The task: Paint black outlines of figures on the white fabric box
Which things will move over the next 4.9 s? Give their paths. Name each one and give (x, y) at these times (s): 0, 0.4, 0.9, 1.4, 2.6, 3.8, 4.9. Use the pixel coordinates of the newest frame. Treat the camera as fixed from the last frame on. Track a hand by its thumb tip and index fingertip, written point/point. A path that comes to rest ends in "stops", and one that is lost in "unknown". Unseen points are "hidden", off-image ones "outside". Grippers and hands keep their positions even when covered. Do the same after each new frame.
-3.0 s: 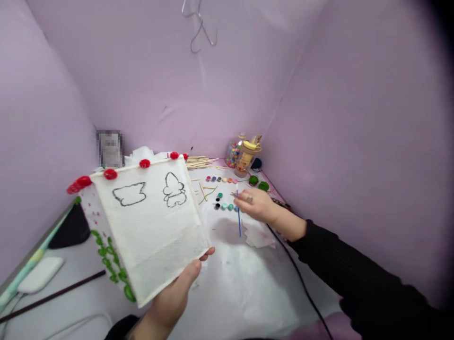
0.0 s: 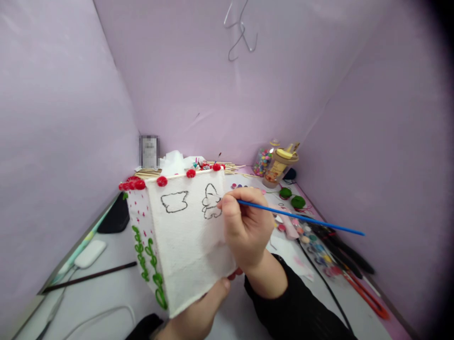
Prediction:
thin blue paintbrush: (291, 215) (288, 213) (290, 216) (286, 213) (292, 217) (288, 212) (285, 197)
right hand: (229, 195)/(222, 205) (229, 193)/(222, 204) (230, 195)/(222, 205) (229, 193)/(222, 203) (231, 195)/(224, 205) (231, 193)/(224, 202) (240, 194)/(235, 193)

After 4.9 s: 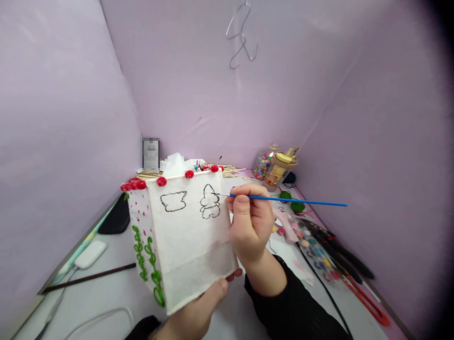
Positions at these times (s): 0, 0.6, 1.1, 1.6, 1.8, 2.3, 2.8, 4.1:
thin blue paintbrush: (281, 199) (292, 201) (281, 196) (280, 196) (279, 195) (279, 194) (281, 195) (277, 193)

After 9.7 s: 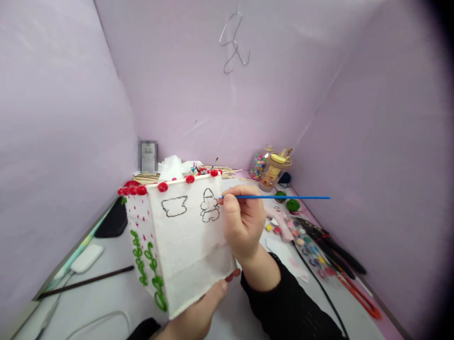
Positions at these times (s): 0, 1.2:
thin blue paintbrush: (270, 197) (271, 211)
right hand: (228, 196)/(225, 198) (258, 208)/(260, 212)

